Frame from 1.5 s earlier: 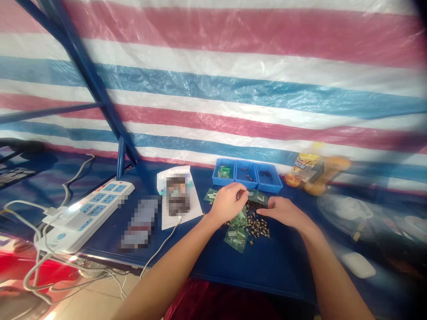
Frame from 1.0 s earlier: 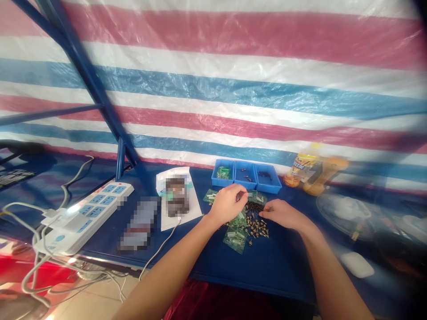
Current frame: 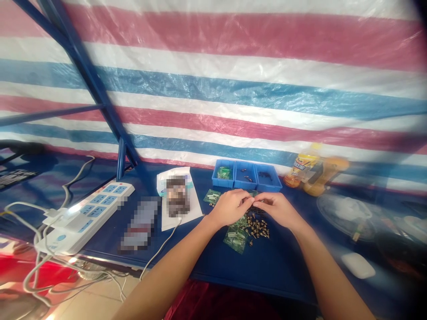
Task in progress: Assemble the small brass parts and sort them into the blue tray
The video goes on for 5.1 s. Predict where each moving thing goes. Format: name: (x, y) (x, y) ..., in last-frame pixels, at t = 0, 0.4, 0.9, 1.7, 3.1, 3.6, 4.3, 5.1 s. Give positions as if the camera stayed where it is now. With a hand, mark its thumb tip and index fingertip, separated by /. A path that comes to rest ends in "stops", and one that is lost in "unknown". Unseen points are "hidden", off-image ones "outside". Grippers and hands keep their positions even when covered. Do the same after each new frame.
small green plastic packet: (257, 198) (257, 198) (257, 198) (257, 198) (257, 198) (260, 198) (252, 184) (243, 181)
small brass and black part: (254, 200) (252, 197) (255, 193) (266, 185) (262, 169) hidden hidden hidden
left hand: (252, 199)/(250, 206) (251, 197)/(250, 203) (250, 193)/(251, 193) (245, 190)/(246, 195) (244, 194)/(246, 197) (244, 194)/(245, 197) (247, 190)/(245, 188) (230, 178)/(236, 178)
right hand: (254, 203)/(252, 205) (254, 200)/(252, 201) (258, 194)/(257, 193) (266, 184)/(266, 188) (263, 166)/(270, 169) (262, 204)/(259, 201) (259, 186)/(260, 187) (259, 196)/(253, 184)

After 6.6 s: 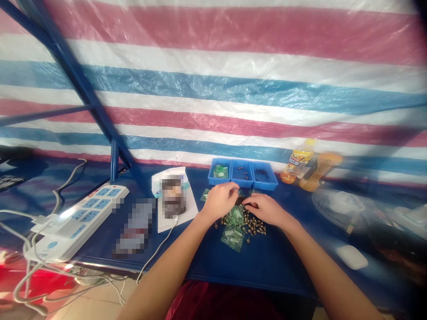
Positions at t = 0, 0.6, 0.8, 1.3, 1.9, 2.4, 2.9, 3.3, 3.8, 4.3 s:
small brass and black part: hidden (245, 198) (244, 192) (244, 193) (247, 193) (255, 179) hidden hidden hidden hidden
small brass and black part: hidden hidden hidden hidden hidden hidden hidden (259, 205) (248, 194) (248, 192)
left hand: (235, 191)/(240, 190) (236, 191)/(240, 190) (240, 192)/(243, 194) (245, 195)/(247, 197) (245, 190)/(243, 191) (236, 179)/(239, 187) (236, 183)/(238, 187) (236, 183)/(238, 188) (247, 195)/(246, 193) (247, 195)/(246, 195)
right hand: (247, 206)/(242, 206) (246, 201)/(245, 200) (248, 195)/(244, 194) (247, 196)/(245, 194) (251, 191)/(248, 194) (261, 179)/(254, 182) (262, 212)/(265, 215) (261, 209)/(260, 211) (251, 195)/(250, 194) (250, 188)/(251, 200)

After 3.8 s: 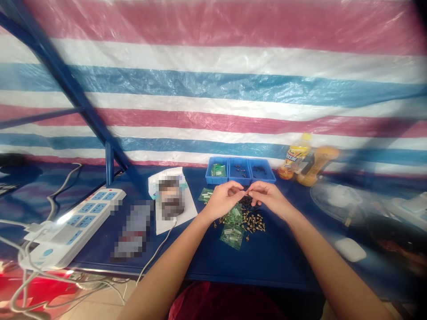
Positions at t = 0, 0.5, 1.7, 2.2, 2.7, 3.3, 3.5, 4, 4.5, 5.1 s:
small brass and black part: (246, 192) (245, 189) (254, 185) hidden hidden hidden hidden hidden hidden hidden
left hand: (245, 193)/(244, 191) (245, 193)/(244, 193) (235, 181)/(237, 185) (237, 183)/(238, 186) (237, 184)/(238, 186) (237, 184)/(238, 187) (238, 184)/(239, 188) (239, 186)/(240, 189) (246, 195)/(246, 201) (245, 195)/(245, 195)
right hand: (249, 193)/(248, 192) (248, 186)/(249, 198) (256, 185)/(257, 189) (256, 210)/(258, 209) (253, 208)/(255, 212) (259, 212)/(255, 211) (256, 210)/(253, 210) (252, 201)/(250, 202) (244, 199)/(248, 199) (250, 190)/(251, 202)

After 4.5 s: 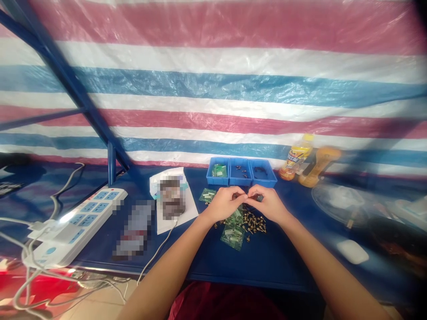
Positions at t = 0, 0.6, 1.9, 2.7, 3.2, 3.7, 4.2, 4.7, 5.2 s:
small brass and black part: (246, 196) (248, 192) (260, 183) hidden hidden hidden hidden hidden hidden
small brass and black part: hidden hidden hidden hidden hidden (250, 196) (244, 194) (245, 191) (252, 185)
left hand: (247, 196)/(247, 201) (246, 195)/(246, 195) (238, 185)/(238, 187) (239, 186)/(239, 189) (239, 186)/(239, 188) (240, 188)/(242, 191) (246, 194)/(245, 196) (246, 192)/(244, 192) (238, 182)/(238, 187)
right hand: (245, 200)/(249, 200) (250, 190)/(252, 202) (262, 177)/(261, 184) (257, 207)/(253, 206) (253, 207)/(252, 207) (251, 197)/(250, 199) (245, 197)/(246, 195) (249, 189)/(247, 197) (257, 187)/(255, 186)

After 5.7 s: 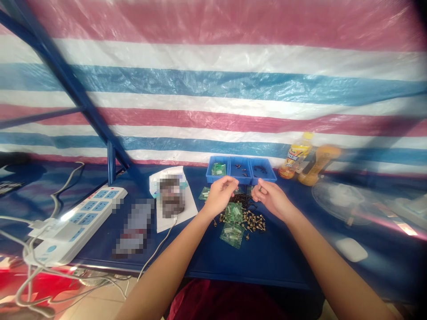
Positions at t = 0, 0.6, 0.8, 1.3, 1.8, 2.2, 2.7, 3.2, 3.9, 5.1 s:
small brass and black part: (258, 181) (250, 186) (252, 183) (262, 177) hidden hidden hidden hidden hidden hidden
small brass and black part: hidden hidden hidden hidden hidden hidden (257, 201) (252, 193) (245, 191) (243, 190)
left hand: (237, 181)/(238, 186) (238, 182)/(239, 187) (240, 183)/(240, 188) (240, 184)/(240, 188) (240, 185)/(240, 188) (240, 185)/(240, 188) (241, 186)/(241, 189) (242, 188)/(243, 190) (246, 195)/(244, 196) (242, 193)/(241, 194)
right hand: (259, 179)/(266, 194) (254, 187)/(251, 185) (255, 183)/(254, 187) (263, 176)/(262, 183) (256, 210)/(255, 207) (256, 206)/(258, 209) (257, 203)/(258, 206) (254, 196)/(254, 195) (245, 189)/(249, 200) (244, 189)/(249, 200)

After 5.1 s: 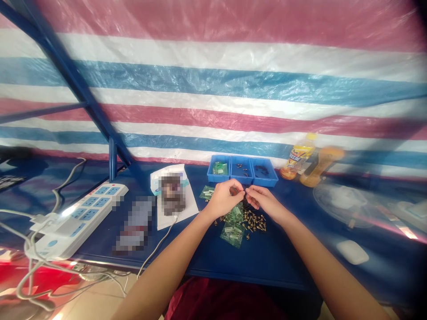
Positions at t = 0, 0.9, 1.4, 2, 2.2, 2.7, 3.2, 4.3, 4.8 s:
small brass and black part: (245, 190) (244, 191) (245, 191) (244, 190) (245, 189) (244, 190) (255, 182) hidden hidden
left hand: (245, 193)/(243, 194) (242, 193)/(244, 193) (242, 192)/(244, 193) (243, 192)/(244, 192) (243, 192)/(243, 192) (245, 192)/(245, 192) (241, 184)/(241, 187) stops
right hand: (246, 189)/(251, 200) (245, 194)/(247, 194) (246, 192)/(247, 194) (247, 191)/(247, 195) (246, 192)/(246, 193) (246, 193)/(248, 194) (256, 179)/(259, 190) (253, 210)/(252, 210) (252, 207)/(253, 211)

